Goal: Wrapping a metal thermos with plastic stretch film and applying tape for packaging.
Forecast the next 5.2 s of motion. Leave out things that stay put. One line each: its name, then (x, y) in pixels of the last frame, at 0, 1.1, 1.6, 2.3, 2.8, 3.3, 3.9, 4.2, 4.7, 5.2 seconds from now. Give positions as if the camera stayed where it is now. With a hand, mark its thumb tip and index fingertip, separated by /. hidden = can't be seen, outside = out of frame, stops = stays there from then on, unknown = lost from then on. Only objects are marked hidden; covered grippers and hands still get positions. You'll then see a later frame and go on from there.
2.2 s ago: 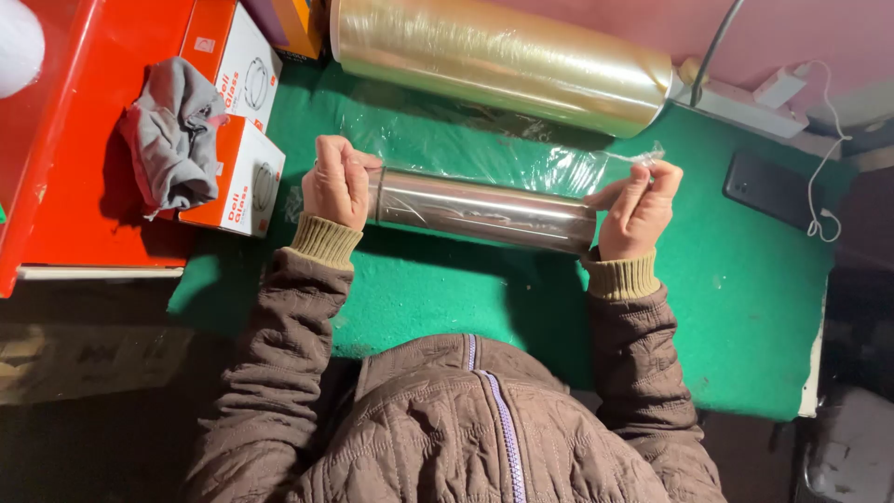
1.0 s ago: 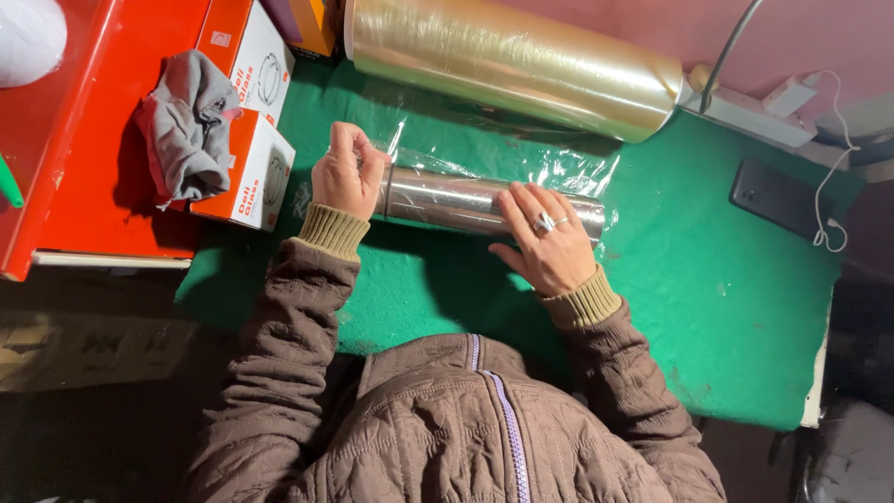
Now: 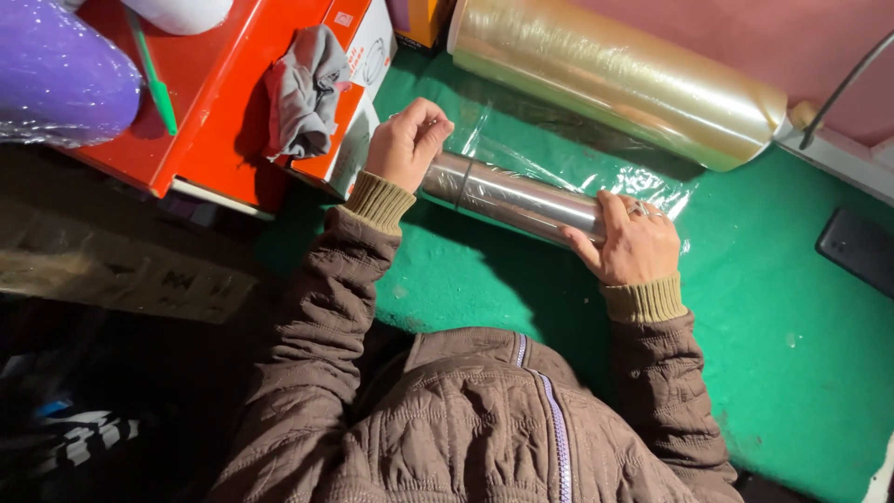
stainless steel thermos: (520, 203) (525, 203) (545, 203) (551, 209) (553, 210) (551, 205) (556, 210) stops
left hand: (449, 122)/(441, 127) (442, 95)/(428, 90) (550, 239)/(554, 177) (503, 171)/(486, 165) (471, 150)/(472, 153) (459, 133)/(450, 100) (554, 198)/(555, 174) (548, 191)/(545, 174) (510, 173)/(495, 174) (505, 223)/(487, 162)
right hand: (564, 230)/(602, 194) (566, 229)/(605, 202) (580, 217)/(607, 195) (626, 208)/(626, 203) (658, 216)/(641, 207) (719, 227)/(714, 200) (551, 200)/(569, 172) (562, 210)/(589, 186) (593, 211)/(614, 202) (595, 253)/(640, 209)

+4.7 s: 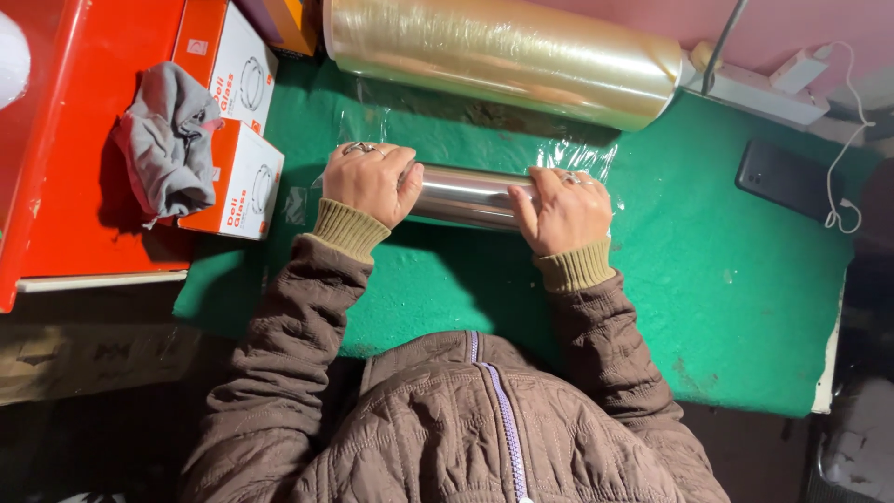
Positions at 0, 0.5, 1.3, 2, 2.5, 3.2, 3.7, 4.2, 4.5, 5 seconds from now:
stainless steel thermos: (468, 197) (471, 199) (478, 207) (471, 231) (473, 241) (469, 239) (468, 237) (470, 231) (473, 223) (470, 208)
left hand: (419, 166)/(405, 170) (427, 219)/(395, 158) (382, 229)/(383, 161) (373, 255)/(377, 206) (368, 256)/(374, 227) (364, 252)/(372, 228) (366, 253)/(371, 223) (368, 250)/(370, 191) (378, 245)/(360, 171) (370, 203)/(350, 148)
right hand: (512, 190)/(532, 176) (524, 231)/(558, 178) (552, 256)/(581, 194) (555, 293)/(584, 230) (591, 224)/(590, 211) (631, 187)/(631, 177) (554, 291)/(567, 218) (558, 285)/(589, 220) (561, 274)/(592, 203) (567, 257)/(599, 187)

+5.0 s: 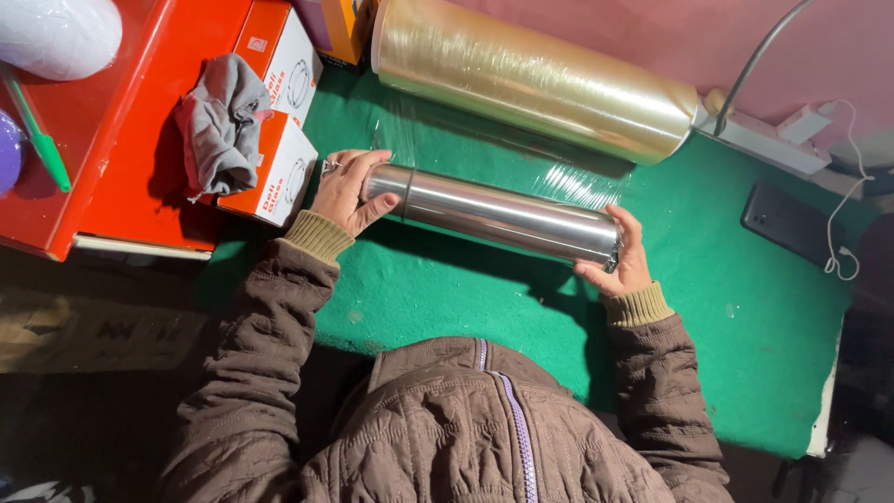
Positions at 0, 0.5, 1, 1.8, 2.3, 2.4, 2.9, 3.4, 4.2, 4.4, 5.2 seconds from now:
stainless steel thermos: (489, 215) (490, 216) (491, 208) (493, 193) (494, 182) (495, 178) (501, 174) (502, 171) (506, 169) (504, 170) (494, 199)
large roll of stretch film: (535, 78) (535, 78) (534, 75) (529, 90) (531, 88) (531, 88) (531, 88) (531, 88) (531, 88) (531, 88) (532, 108)
left hand: (397, 202)/(383, 150) (386, 235)/(388, 164) (385, 225)/(381, 152) (396, 188)/(382, 134) (397, 169)/(381, 126) (396, 166)/(380, 122) (424, 185)/(426, 132) (526, 205)/(525, 143) (421, 131)/(413, 108) (406, 131)/(398, 106) (398, 127)/(386, 147)
right hand: (575, 271)/(608, 208) (572, 278)/(606, 214) (577, 267)/(606, 200) (577, 255)/(607, 191) (577, 243)/(607, 182) (581, 237)/(606, 179) (590, 220)/(603, 176) (593, 219)/(605, 176) (601, 204)/(608, 171) (603, 202)/(609, 172) (620, 211)/(609, 227)

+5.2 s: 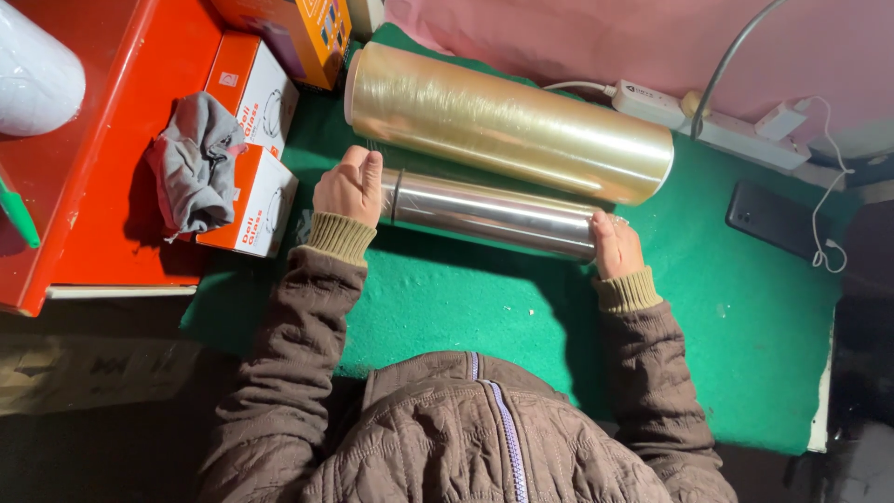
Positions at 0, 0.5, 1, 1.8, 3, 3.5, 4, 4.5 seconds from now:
stainless steel thermos: (478, 214) (480, 249) (476, 242) (484, 230) (482, 212) stops
large roll of stretch film: (508, 123) (510, 169) (511, 151) (521, 112) (511, 126) stops
left hand: (377, 151)/(368, 169) (382, 174)/(369, 206) (394, 176)/(376, 176) (452, 199)/(443, 187) (470, 203)/(462, 191) (474, 188)/(469, 185) (474, 187)/(465, 189) (472, 189)/(460, 191)
right hand: (603, 217)/(595, 233) (599, 251)/(589, 265) (591, 245)/(603, 237) (593, 228)/(611, 189) (431, 237)/(477, 163) (544, 204)/(544, 193) (576, 253)/(586, 236) (460, 224)/(491, 176)

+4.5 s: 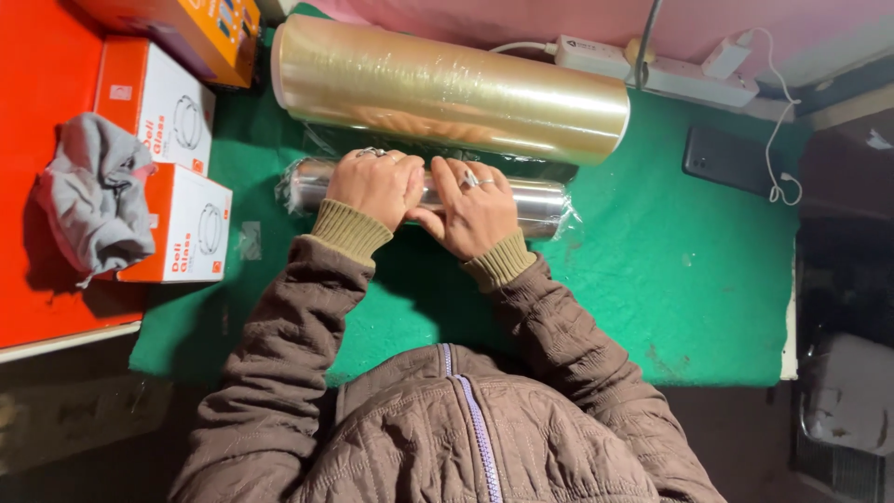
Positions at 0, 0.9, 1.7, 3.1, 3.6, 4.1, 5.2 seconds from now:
left hand: (419, 172)/(407, 176) (416, 155)/(404, 166) (411, 146)/(398, 160) (410, 144)/(404, 151) (408, 146)/(402, 155) (410, 149)/(401, 157) (405, 180)/(371, 167)
right hand: (411, 214)/(436, 156) (562, 221)/(564, 219) (568, 219)/(572, 222) (572, 214)/(576, 217) (576, 214)/(580, 216) (580, 183)/(578, 208) (397, 228)/(435, 163)

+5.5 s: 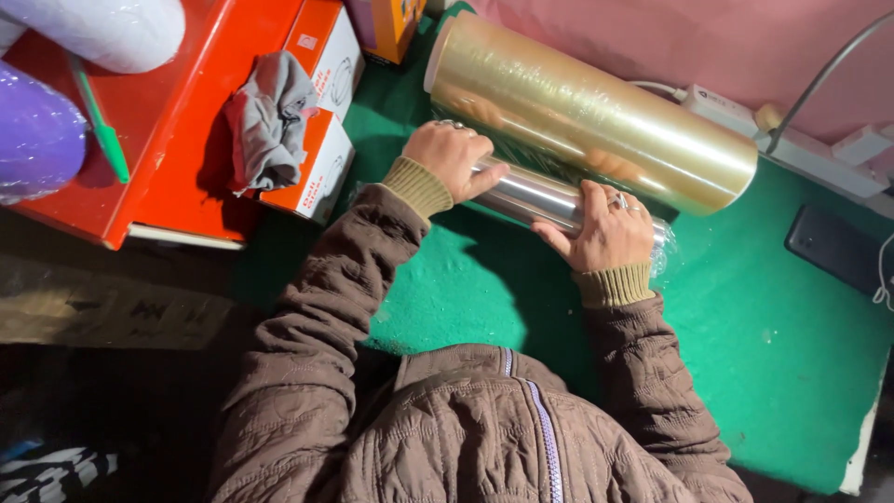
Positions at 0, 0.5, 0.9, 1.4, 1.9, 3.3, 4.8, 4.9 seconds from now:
left hand: (506, 174)/(476, 161) (495, 154)/(480, 159) (498, 150)/(482, 154) (493, 155)/(474, 137) (478, 211)/(502, 152) (536, 175)/(515, 174) (513, 243)/(514, 171) (496, 246)/(509, 168)
right hand: (530, 227)/(584, 186) (647, 218)/(644, 207) (559, 244)/(582, 220) (550, 244)/(588, 175) (557, 244)/(581, 179) (556, 241)/(581, 191) (574, 268)/(623, 211) (580, 277)/(623, 213)

